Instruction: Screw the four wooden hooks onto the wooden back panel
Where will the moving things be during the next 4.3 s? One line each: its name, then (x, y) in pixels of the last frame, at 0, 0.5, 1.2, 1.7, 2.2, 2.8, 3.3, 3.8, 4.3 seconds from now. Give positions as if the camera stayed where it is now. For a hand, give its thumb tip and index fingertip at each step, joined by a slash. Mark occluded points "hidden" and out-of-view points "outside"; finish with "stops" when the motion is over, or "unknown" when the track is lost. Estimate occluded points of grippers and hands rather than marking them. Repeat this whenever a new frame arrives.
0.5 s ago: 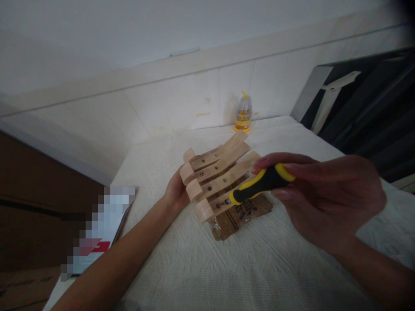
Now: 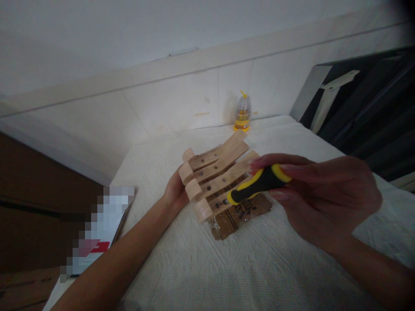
yellow and black screwdriver: (258, 183) (258, 183) (257, 183) (223, 185) (221, 195) (231, 195) (236, 191) (240, 191) (236, 191)
right hand: (265, 193)/(294, 180) (264, 191)/(290, 177) (266, 195)/(295, 182) (218, 201)/(218, 195) (238, 203)/(205, 182) (248, 206)/(219, 186) unknown

